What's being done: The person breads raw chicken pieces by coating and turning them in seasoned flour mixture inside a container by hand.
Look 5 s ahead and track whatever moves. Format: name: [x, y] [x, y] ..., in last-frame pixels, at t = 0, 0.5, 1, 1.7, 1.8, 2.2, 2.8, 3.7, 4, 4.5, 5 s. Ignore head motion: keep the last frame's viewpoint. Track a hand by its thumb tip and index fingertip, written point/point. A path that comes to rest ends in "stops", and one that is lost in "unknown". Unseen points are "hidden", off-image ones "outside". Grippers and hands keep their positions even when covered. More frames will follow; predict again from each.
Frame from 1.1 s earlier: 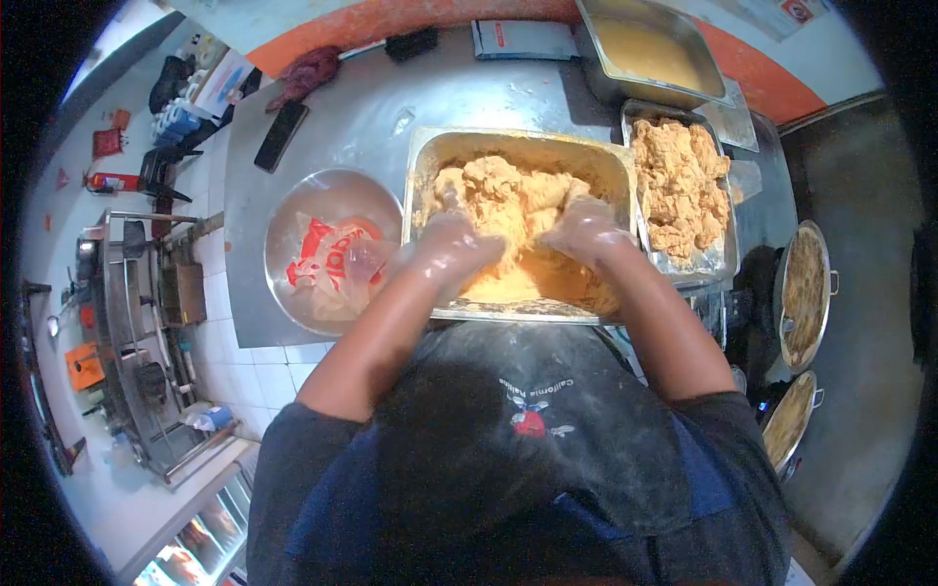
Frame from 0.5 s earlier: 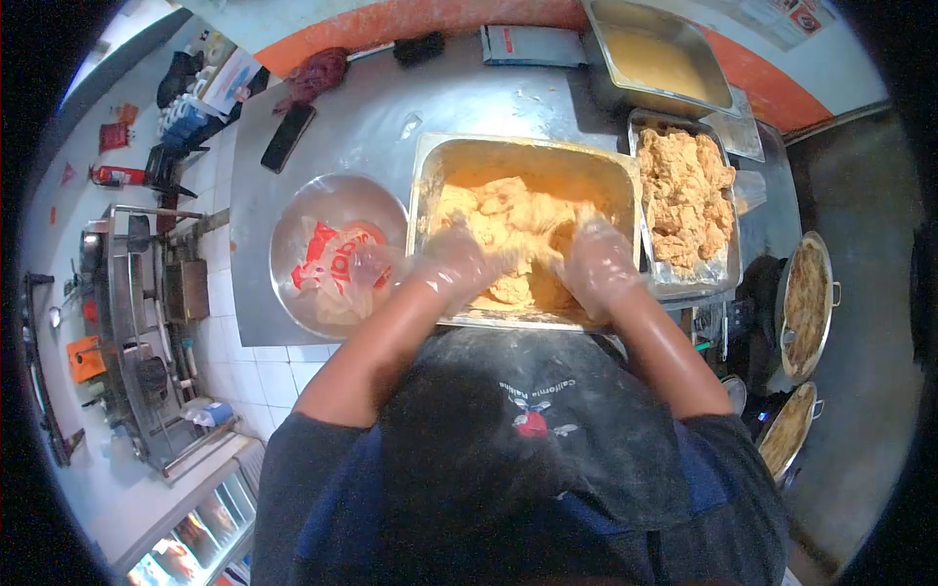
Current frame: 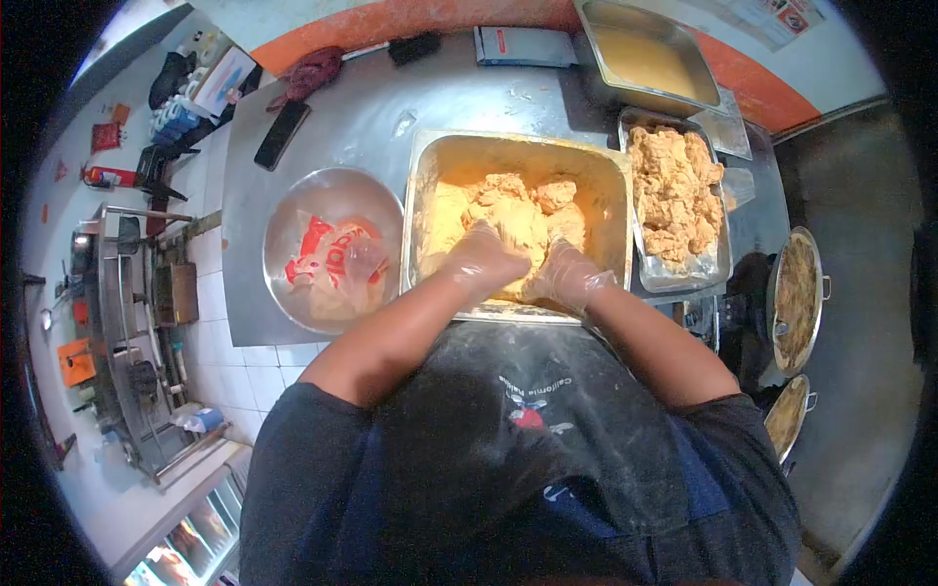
flour-coated chicken pieces: [516, 220] [512, 200] [508, 229] [511, 214] [512, 205] [522, 197] [508, 226] [511, 203] [498, 216] [509, 222] [516, 205]
left hand: [514, 266]/[501, 239] [498, 224]/[480, 199] [504, 279]/[470, 201] [496, 257]/[495, 200] [492, 221]/[446, 164] [519, 204]/[469, 163] [498, 296]/[471, 260] [509, 225]/[471, 166] [507, 203]/[475, 207] [508, 268]/[465, 215] [497, 235]/[455, 204]
right hand: [527, 295]/[540, 268] [524, 238]/[554, 193] [548, 279]/[563, 239] [537, 251]/[542, 186] [549, 213]/[573, 183] [528, 220]/[554, 221] [522, 305]/[530, 303] [512, 229]/[555, 185] [512, 253]/[514, 201] [502, 299]/[515, 248] [538, 273]/[564, 239]

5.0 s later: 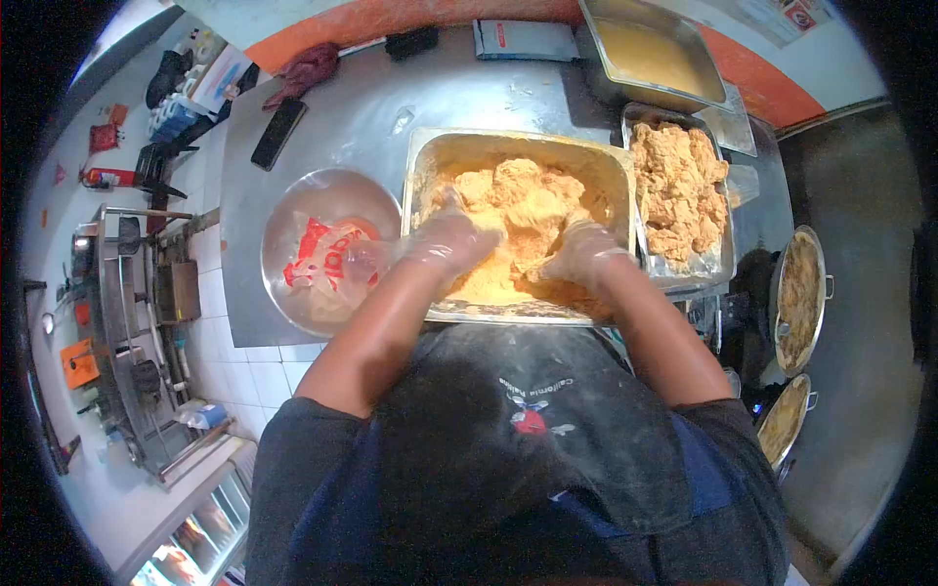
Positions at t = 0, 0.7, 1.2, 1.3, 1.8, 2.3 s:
flour-coated chicken pieces: [517, 202] [513, 202] [501, 221] [496, 238] stops
left hand: [497, 237]/[454, 204] [514, 238]/[462, 185] [492, 212]/[471, 214] [492, 238]/[462, 218] [505, 280]/[517, 196] [482, 212]/[485, 190]
right hand: [539, 275]/[565, 240] [525, 240]/[583, 179] [534, 259]/[533, 201] [561, 222]/[561, 163] [514, 283]/[491, 245] [530, 305]/[516, 264]

